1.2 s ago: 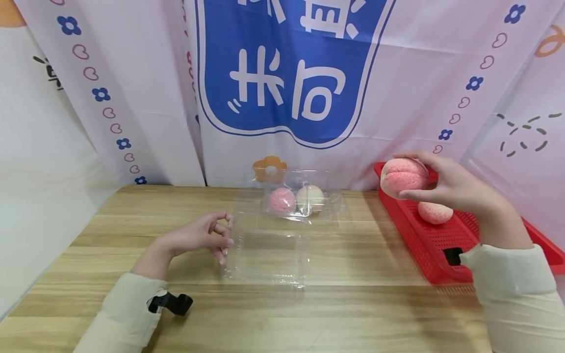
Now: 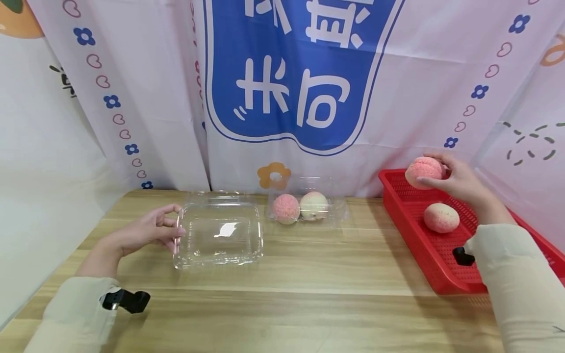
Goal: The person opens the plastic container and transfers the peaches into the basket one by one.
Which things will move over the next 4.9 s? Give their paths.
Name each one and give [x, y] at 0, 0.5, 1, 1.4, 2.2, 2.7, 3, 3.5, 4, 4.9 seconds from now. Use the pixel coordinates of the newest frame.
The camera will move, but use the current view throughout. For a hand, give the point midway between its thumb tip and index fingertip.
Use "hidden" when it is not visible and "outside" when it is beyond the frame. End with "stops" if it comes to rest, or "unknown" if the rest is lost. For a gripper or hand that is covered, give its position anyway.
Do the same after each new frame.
pink peach: [425, 173] [414, 184] [409, 193] [409, 201] [410, 207] stops
clear plastic clamshell container: [219, 233] [212, 228] [208, 228] [202, 228] [198, 228] stops
left hand: [179, 226] [171, 223] [168, 226] [163, 222] [158, 224] [153, 226] [149, 208] [195, 190] [249, 191] [268, 201]
right hand: [411, 168] [402, 177] [396, 189] [394, 198] [395, 206] [396, 202] [402, 182] [393, 148] [354, 173] [334, 200]

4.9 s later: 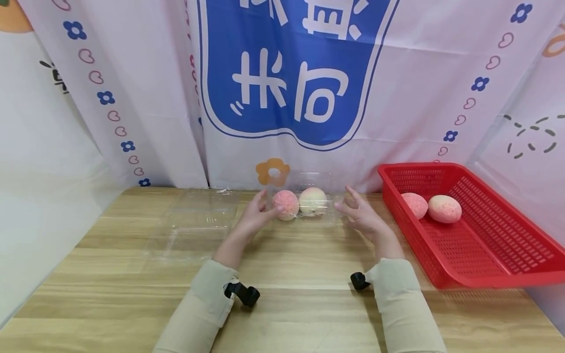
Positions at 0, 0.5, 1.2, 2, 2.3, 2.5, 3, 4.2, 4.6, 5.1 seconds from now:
clear plastic clamshell container: [307, 198] [308, 198] [309, 192] [309, 213] [308, 226] [309, 230] [310, 237] stops
pale yellow peach: [313, 202] [313, 202] [315, 197] [320, 222] [319, 236] [319, 241] stops
pink peach: [285, 205] [285, 205] [287, 202] [285, 224] [284, 238] [285, 242] [285, 248] stops
left hand: [266, 198] [268, 200] [268, 199] [262, 221] [261, 234] [262, 238] [263, 245] [255, 244] [254, 248] [256, 255]
right hand: [333, 196] [332, 198] [335, 193] [341, 215] [341, 229] [341, 234] [342, 241] [342, 241] [306, 232] [267, 246]

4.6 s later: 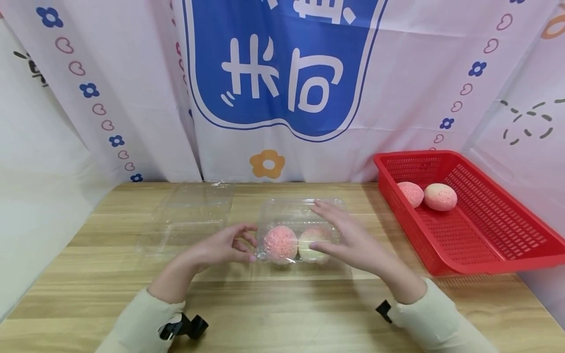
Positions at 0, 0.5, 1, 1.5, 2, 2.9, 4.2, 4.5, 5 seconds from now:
right hand: [302, 226] [263, 241] [263, 240] [264, 240] [261, 242] [318, 241] [329, 243] [332, 239] [330, 230]

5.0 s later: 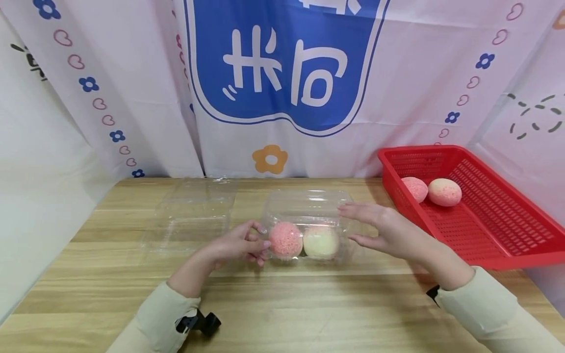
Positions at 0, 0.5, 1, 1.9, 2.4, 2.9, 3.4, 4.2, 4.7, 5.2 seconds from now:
clear plastic clamshell container: [309, 227] [310, 225] [309, 221] [309, 215] [309, 211] stops
right hand: [334, 226] [339, 214] [334, 189] [339, 163] [339, 165] [337, 170] [334, 173] [344, 168] [335, 192] [314, 223]

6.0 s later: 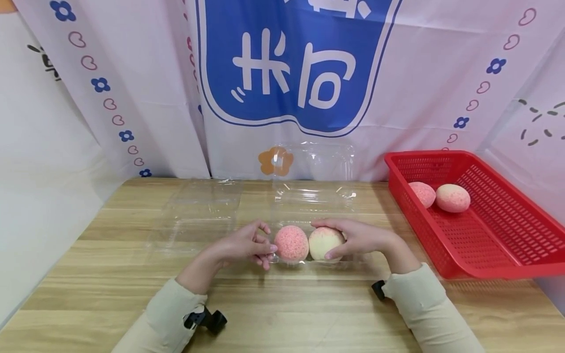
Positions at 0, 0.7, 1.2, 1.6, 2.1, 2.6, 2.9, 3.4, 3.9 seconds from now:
pale yellow peach: [327, 244] [326, 244] [326, 243] [328, 239] [333, 232] [339, 223] [345, 217] [366, 201] [403, 185]
right hand: [310, 240] [310, 242] [311, 242] [313, 237] [319, 231] [324, 224] [332, 217] [351, 202] [387, 186]

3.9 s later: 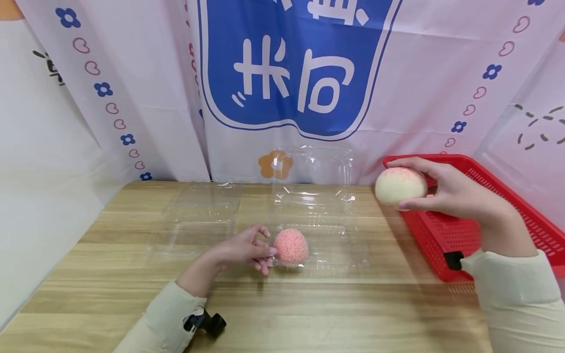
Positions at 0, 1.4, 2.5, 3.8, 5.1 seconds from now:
pale yellow peach: [401, 187] [445, 191] [440, 218] [443, 228] [443, 228]
right hand: [385, 188] [431, 188] [424, 215] [423, 204] [331, 194]

